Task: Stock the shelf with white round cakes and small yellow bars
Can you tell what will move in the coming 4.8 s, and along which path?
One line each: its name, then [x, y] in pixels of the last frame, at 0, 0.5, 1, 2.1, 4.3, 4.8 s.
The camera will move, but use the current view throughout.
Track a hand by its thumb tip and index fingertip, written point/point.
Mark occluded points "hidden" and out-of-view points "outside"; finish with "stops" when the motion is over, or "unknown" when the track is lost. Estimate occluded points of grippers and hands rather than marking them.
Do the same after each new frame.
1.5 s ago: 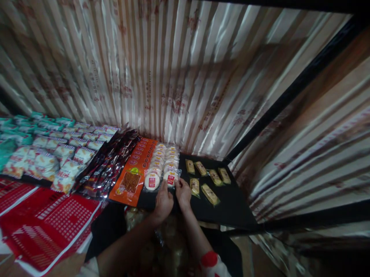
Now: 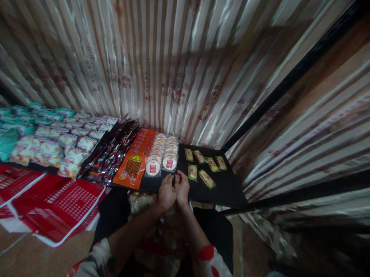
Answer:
white round cake in clear wrapper: hidden hidden hidden [165, 212] [168, 196] [172, 186]
left hand: [172, 186]/[173, 176] [173, 209]/[178, 206] [162, 217]/[168, 206] [162, 214]/[163, 212] [165, 198]/[164, 197] [168, 185]/[170, 183]
right hand: [178, 176]/[177, 172] [177, 204]/[172, 199] [176, 210]/[174, 201] [168, 208]/[165, 203] unknown

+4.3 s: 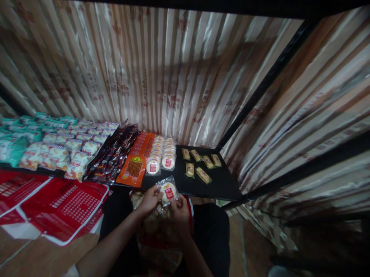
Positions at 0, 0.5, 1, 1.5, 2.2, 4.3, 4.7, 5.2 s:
white round cake in clear wrapper: [168, 192] [172, 183] [173, 173] [170, 169] [169, 168] stops
left hand: [165, 193]/[164, 193] [167, 181]/[169, 179] [165, 177]/[168, 171] [164, 177]/[168, 170] [164, 176]/[167, 169] [174, 224]/[176, 219] [169, 215]/[172, 212] [166, 208]/[169, 206]

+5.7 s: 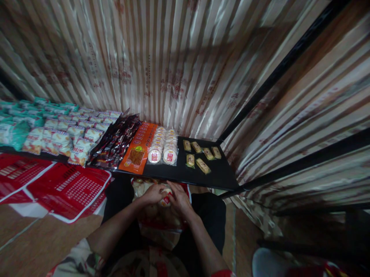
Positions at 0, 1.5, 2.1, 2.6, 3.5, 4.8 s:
white round cake in clear wrapper: [166, 198] [171, 180] [173, 170] [172, 164] [171, 161] [170, 160]
left hand: [164, 193]/[167, 194] [169, 178]/[167, 180] [169, 167]/[169, 165] [164, 165]/[166, 160] [164, 163]/[166, 158] [172, 190]/[177, 183]
right hand: [171, 195]/[166, 182] [178, 183]/[178, 185] [179, 172]/[178, 171] [177, 165]/[176, 166] [176, 162]/[176, 163] [179, 181]/[175, 178]

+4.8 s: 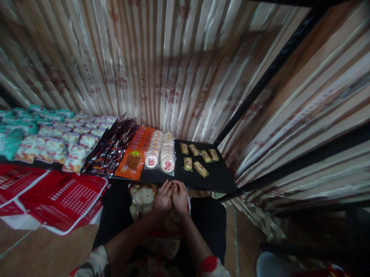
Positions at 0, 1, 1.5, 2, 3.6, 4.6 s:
white round cake in clear wrapper: hidden hidden hidden [164, 201] [159, 187] [153, 168]
right hand: [176, 185]/[173, 183] [178, 210]/[175, 208] [174, 199]/[170, 200] [169, 189]/[166, 195] unknown

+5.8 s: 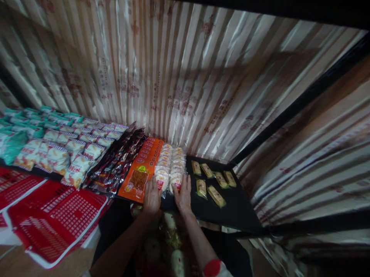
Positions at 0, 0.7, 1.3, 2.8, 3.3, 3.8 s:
left hand: [159, 189]/[157, 175] [159, 188]/[157, 174] [159, 187]/[156, 175] [151, 246]/[156, 233] [150, 221]/[149, 209] [160, 236]/[162, 223]
right hand: [175, 184]/[184, 174] [174, 182]/[182, 173] [173, 182]/[182, 173] [160, 243]/[155, 233] [158, 229]/[153, 222] [166, 223]/[159, 220]

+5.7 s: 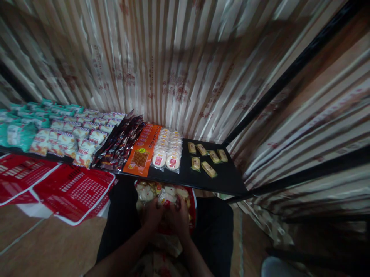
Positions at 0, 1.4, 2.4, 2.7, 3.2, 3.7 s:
white round cake in clear wrapper: [166, 200] [173, 174] [173, 168] stops
left hand: [163, 206]/[163, 203] [168, 182]/[169, 171] [168, 183]/[173, 171] [167, 186]/[172, 173] [176, 218]/[181, 208] [173, 228]/[179, 213]
right hand: [173, 203]/[175, 194] [179, 176]/[177, 174] [179, 168]/[179, 167] [184, 174]/[183, 171] [181, 208]/[178, 205] [180, 213]/[178, 208]

